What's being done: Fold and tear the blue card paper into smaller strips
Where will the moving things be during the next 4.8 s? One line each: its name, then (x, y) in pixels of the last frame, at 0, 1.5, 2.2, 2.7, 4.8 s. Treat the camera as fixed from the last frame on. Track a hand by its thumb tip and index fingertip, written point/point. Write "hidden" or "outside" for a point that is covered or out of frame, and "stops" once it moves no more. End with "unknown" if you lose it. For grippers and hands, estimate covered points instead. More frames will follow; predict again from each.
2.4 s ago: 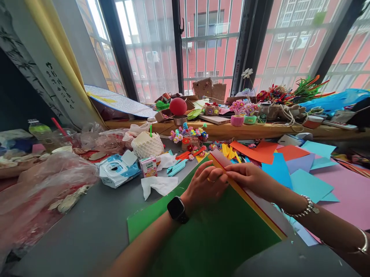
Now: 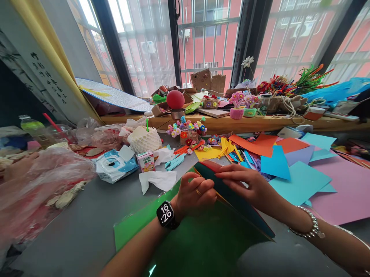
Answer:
pack of coloured card in a clear sleeve, green on top: (195, 231) (193, 232) (192, 231) (192, 229) (155, 227)
large blue card sheet: (234, 200) (228, 196) (211, 175) (221, 180) (220, 225)
left hand: (213, 193)/(212, 196) (216, 194)/(213, 197) (218, 191)/(216, 193) (226, 191)/(215, 187) (136, 237)/(141, 230)
right hand: (227, 182)/(215, 178) (221, 192)/(217, 186) (223, 186)/(220, 188) (223, 173)/(224, 179) (241, 178)/(243, 179)

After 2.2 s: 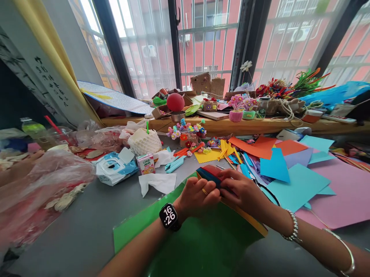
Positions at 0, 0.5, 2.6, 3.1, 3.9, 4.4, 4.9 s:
pack of coloured card in a clear sleeve, green on top: (192, 234) (186, 234) (152, 235) (175, 177) (206, 163) (206, 151) (204, 138)
large blue card sheet: (210, 178) (221, 182) (220, 228) (190, 224) (205, 176) (200, 170) (202, 168)
left hand: (218, 193)/(215, 195) (225, 193)/(215, 190) (136, 239)/(141, 233) (142, 236)/(139, 217) (167, 179)/(164, 173) (164, 176)/(162, 168) (168, 175)/(161, 161)
right hand: (222, 188)/(220, 191) (222, 175)/(223, 182) (241, 180)/(242, 181) (231, 190)/(230, 178) (250, 173)/(246, 169) (246, 172)/(247, 172) (243, 164)/(241, 160)

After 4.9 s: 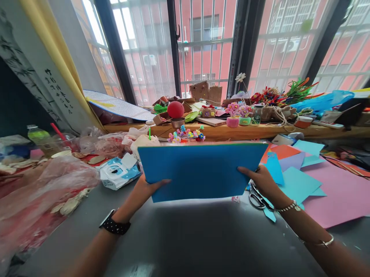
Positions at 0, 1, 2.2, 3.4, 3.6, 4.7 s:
pack of coloured card in a clear sleeve, green on top: (202, 145) (213, 177) (201, 229) stops
large blue card sheet: (201, 172) (210, 224) (230, 217) (239, 239) (239, 240) (243, 247)
left hand: (171, 178)/(164, 165) (203, 212)/(204, 192) (219, 210)/(214, 189) (210, 209)/(205, 184) (211, 210)/(205, 183) (211, 212)/(209, 187)
right hand: (239, 167)/(237, 164) (260, 254)/(238, 212) (247, 182)/(240, 169) (247, 217)/(224, 211) (249, 223)/(225, 215) (235, 223)/(217, 214)

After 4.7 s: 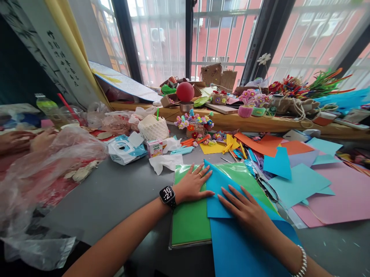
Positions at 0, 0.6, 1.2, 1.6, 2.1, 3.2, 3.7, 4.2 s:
right hand: (237, 208)/(220, 198) (241, 213)/(225, 204) (241, 216)/(225, 206) (239, 221)/(225, 206) (236, 224)/(224, 206) (233, 223)/(223, 208) (234, 208)/(226, 187) unknown

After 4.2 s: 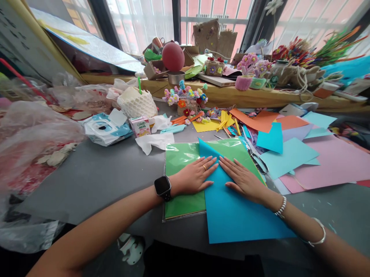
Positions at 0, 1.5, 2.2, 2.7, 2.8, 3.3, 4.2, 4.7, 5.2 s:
large blue card sheet: (237, 200) (239, 201) (238, 200) (231, 96) (236, 83) (212, 95) (212, 100) (214, 112) (234, 100)
left hand: (215, 186)/(219, 165) (215, 185)/(219, 166) (213, 185)/(218, 165) (206, 101)/(201, 102) (200, 85)/(194, 89) (178, 88)/(178, 86) (213, 86)/(214, 86) (217, 96)/(219, 96) (234, 98)/(230, 95)

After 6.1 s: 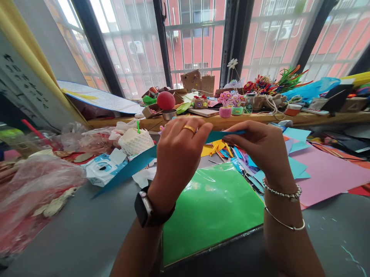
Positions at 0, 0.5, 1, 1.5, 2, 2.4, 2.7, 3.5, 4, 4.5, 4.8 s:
large blue card sheet: (208, 138) (159, 126) (89, 57) (122, 70) (136, 85) (152, 92) (140, 70) (118, 64) (119, 65) (123, 68) (114, 65)
left hand: (208, 135)/(214, 127) (236, 147)/(237, 149) (181, 112)/(175, 102) (180, 113)/(176, 105) (198, 120)/(195, 117) (199, 122)/(184, 118) (198, 121)/(186, 119) (183, 113)/(176, 113) (179, 113)/(170, 110) (178, 113)/(173, 112) (178, 113)/(173, 113)
right hand: (226, 137)/(227, 134) (239, 122)/(243, 118) (210, 134)/(210, 132) (206, 137)/(205, 139) (200, 139)/(200, 138) (196, 141)/(196, 139) (194, 144)/(196, 139) (200, 147)/(199, 146) (199, 148)/(197, 147) (198, 148)/(198, 149) (200, 147)/(200, 150)

